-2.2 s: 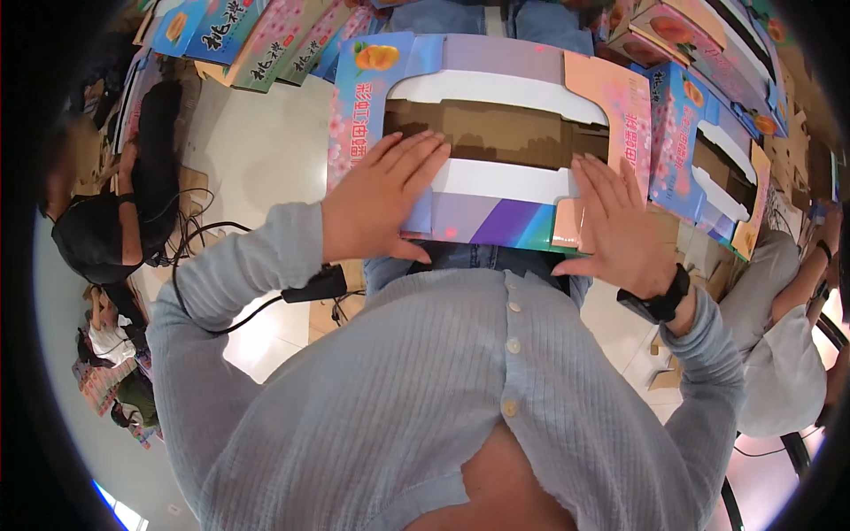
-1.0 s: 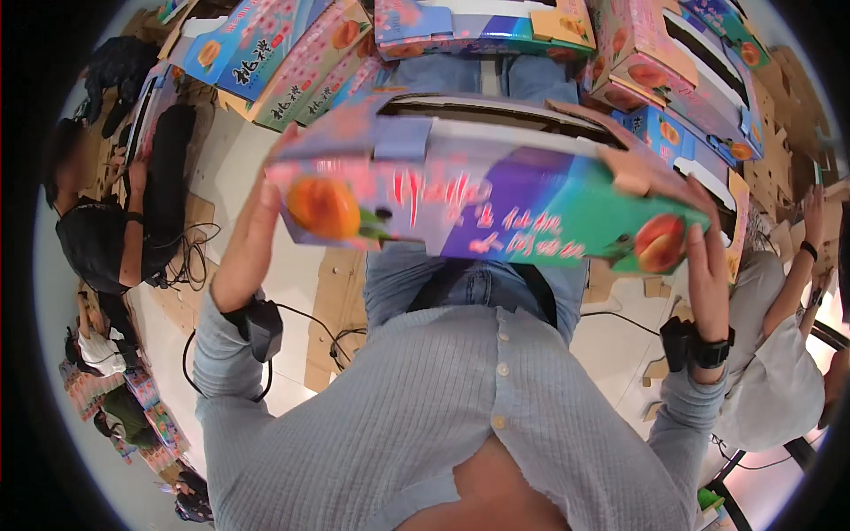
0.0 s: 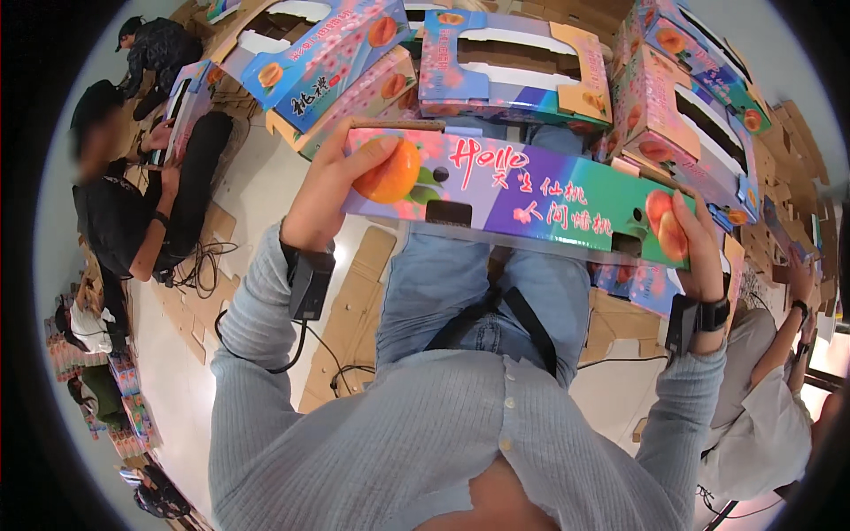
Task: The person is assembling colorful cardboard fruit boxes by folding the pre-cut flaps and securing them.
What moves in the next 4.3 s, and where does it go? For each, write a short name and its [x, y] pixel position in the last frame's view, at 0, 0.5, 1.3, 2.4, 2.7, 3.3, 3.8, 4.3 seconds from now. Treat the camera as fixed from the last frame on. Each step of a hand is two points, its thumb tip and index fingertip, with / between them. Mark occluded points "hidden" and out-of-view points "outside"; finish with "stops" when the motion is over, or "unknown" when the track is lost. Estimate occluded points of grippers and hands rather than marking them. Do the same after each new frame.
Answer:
colorful cardboard fruit box: [518, 196] [542, 192] [521, 230] [514, 204] [511, 206] [504, 213] [503, 206] [501, 202]
left hand: [390, 140]/[389, 125] [447, 221]/[470, 113] [436, 255]/[462, 160] [506, 270]/[525, 219] [565, 237]/[549, 219] [543, 257]/[546, 239] stops
right hand: [680, 197]/[666, 185] [675, 192]/[661, 181] [614, 305]/[622, 211] [569, 285]/[585, 238] [565, 289]/[573, 238] [561, 290]/[571, 239] [552, 287]/[570, 236] [556, 273]/[570, 225]

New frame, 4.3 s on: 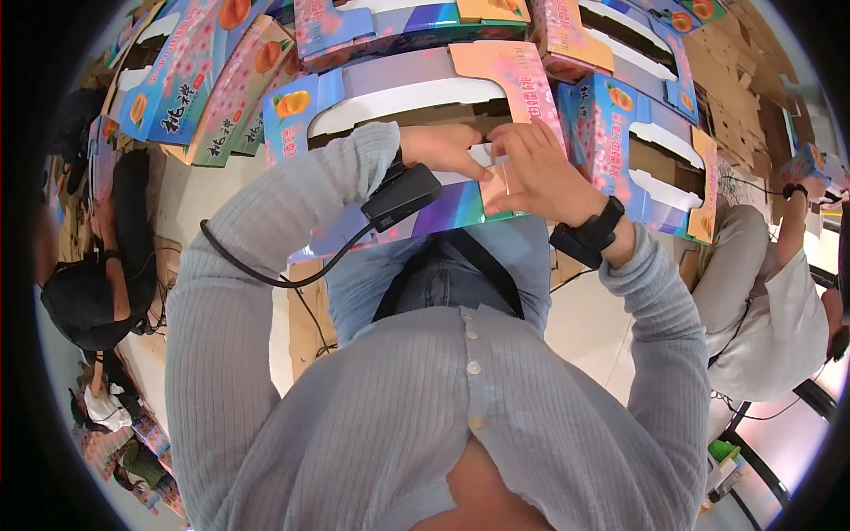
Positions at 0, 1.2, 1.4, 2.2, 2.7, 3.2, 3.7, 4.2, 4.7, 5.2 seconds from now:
colorful cardboard fruit box: [414, 135] [423, 142] [424, 145] [411, 146] [414, 149] [409, 148] [398, 147] [405, 148] [417, 146] [421, 147]
left hand: [485, 183]/[478, 158] [445, 115]/[441, 52] [444, 115]/[442, 53] [326, 139]/[297, 76] [338, 146]/[308, 80] [340, 146]/[320, 80] [372, 245]/[371, 157] [369, 247]/[372, 169] [380, 258]/[383, 161] [353, 160]/[338, 97]
right hand: [498, 198]/[499, 142] [474, 92]/[465, 49] [468, 92]/[466, 52] [474, 91]/[470, 41] [361, 135]/[347, 71] [363, 134]/[348, 87] [430, 233]/[414, 157] [428, 247]/[411, 169] [433, 252]/[419, 164] [515, 161]/[533, 103]

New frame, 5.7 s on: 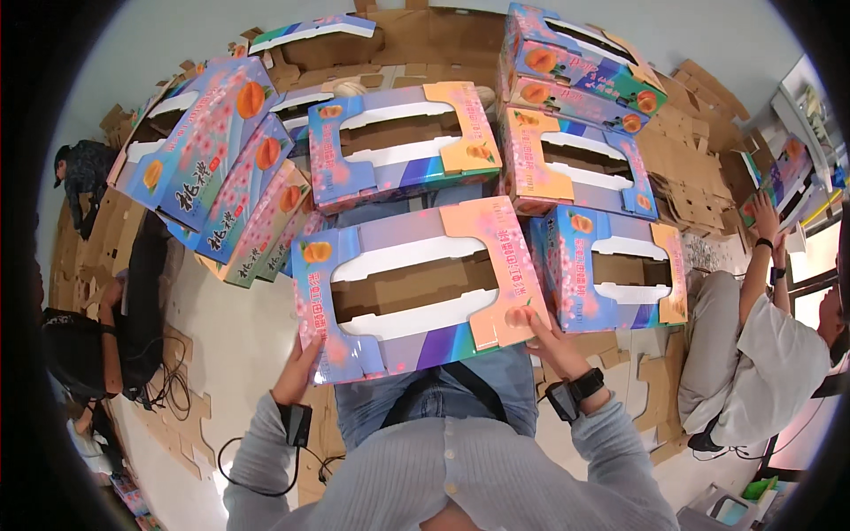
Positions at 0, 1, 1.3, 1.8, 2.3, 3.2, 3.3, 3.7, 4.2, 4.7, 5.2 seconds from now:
colorful cardboard fruit box: [418, 287] [566, 160] [576, 147] [578, 159] stops
colorful cardboard fruit box: [193, 135] [193, 135] [193, 135] [186, 143] [180, 144] [454, 296] [446, 302] [422, 317] [417, 322] stops
left hand: [322, 341]/[313, 316] [426, 254]/[422, 221] [382, 278]/[366, 226] [203, 159]/[172, 126] [248, 173]/[201, 143] [464, 391]/[487, 345] [439, 382]/[455, 334] [362, 313]/[355, 255] [358, 315]/[349, 249] [358, 306]/[347, 248] [356, 305]/[352, 247]
right hand: [531, 318]/[528, 303] [640, 206]/[614, 206] [652, 179]/[635, 176] [633, 206]/[629, 200] [500, 208]/[496, 189] [595, 251]/[570, 241] [581, 253]/[557, 246] [523, 251]/[517, 246] [463, 295]/[459, 227] [464, 287]/[455, 235] [459, 283]/[453, 232]

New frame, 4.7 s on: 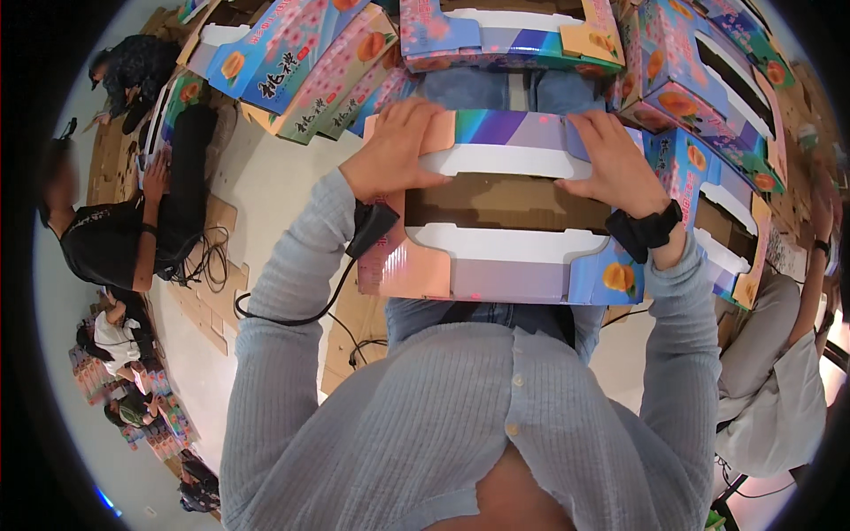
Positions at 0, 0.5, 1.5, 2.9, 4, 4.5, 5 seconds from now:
left hand: [440, 172]/[440, 104] [439, 171]/[447, 103] [522, 299]/[558, 228] [435, 263]/[474, 194] [463, 176]/[490, 109] [482, 162]/[517, 108] [464, 189]/[500, 116]
right hand: [568, 178]/[573, 117] [565, 173]/[569, 115] [579, 300]/[580, 255] [569, 303]/[570, 234] [450, 303]/[463, 210] [450, 298]/[460, 218] [502, 286]/[509, 204]

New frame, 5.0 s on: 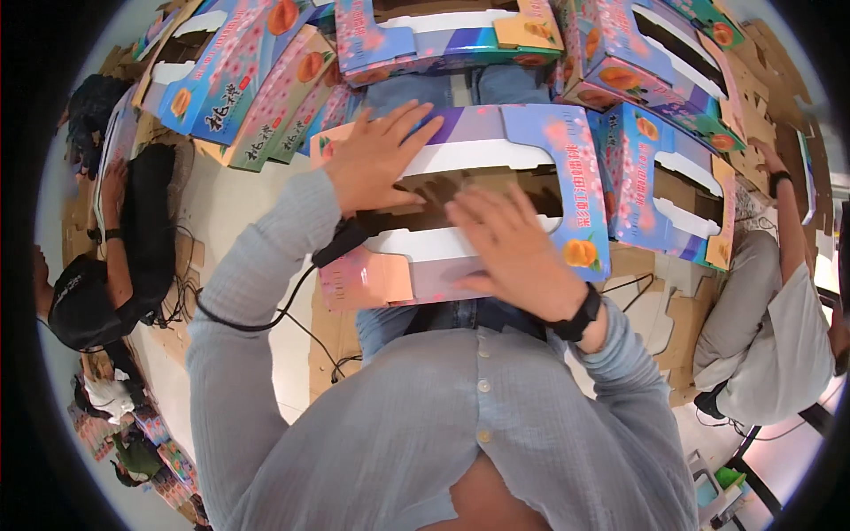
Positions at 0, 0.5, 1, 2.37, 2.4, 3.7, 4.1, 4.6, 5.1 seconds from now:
colorful cardboard fruit box: [462, 202] [459, 202] [455, 204] [446, 195] [446, 195] [470, 165] [453, 156] [466, 187] [473, 184]
left hand: [413, 195]/[439, 118] [383, 183]/[383, 111] [391, 292]/[394, 210] [346, 294]/[317, 225] [337, 291]/[309, 225] [268, 147]/[275, 137] [269, 195]/[271, 181] [307, 224]/[313, 233] [556, 199]/[520, 183]
right hand: [463, 285]/[456, 204] [546, 229]/[585, 167] [547, 280]/[560, 206] [593, 259]/[625, 174] [601, 252]/[634, 165] [640, 124]/[628, 108] [653, 156]/[643, 134] [610, 219]/[608, 195] [593, 227]/[600, 199]

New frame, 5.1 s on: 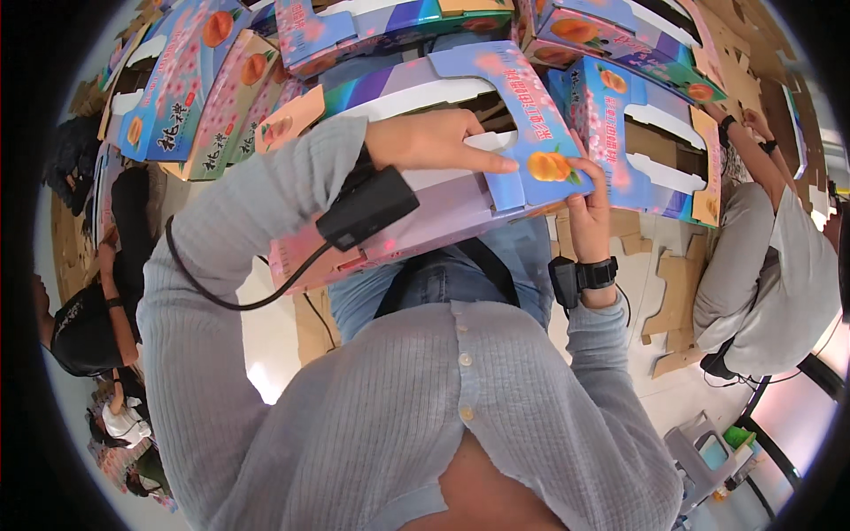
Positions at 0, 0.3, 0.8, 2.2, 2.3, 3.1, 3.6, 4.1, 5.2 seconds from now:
colorful cardboard fruit box: [425, 159] [428, 161] [426, 160] [419, 163] [419, 163] [415, 177] [405, 181] [402, 179] [414, 180]
left hand: [511, 164]/[477, 152] [506, 177]/[475, 171] [507, 178]/[503, 172] [443, 112]/[431, 57] [446, 125]/[432, 64] [463, 149]/[455, 85] [333, 154]/[318, 106] [315, 147]/[305, 103] [288, 147]/[298, 132]
right hand: [562, 191]/[568, 160] [564, 189]/[566, 157] [557, 199]/[545, 185] [521, 274]/[519, 238] [526, 268]/[518, 232] [529, 192]/[559, 136] [513, 164]/[526, 105] [466, 169]/[475, 117] [534, 122]/[535, 106]

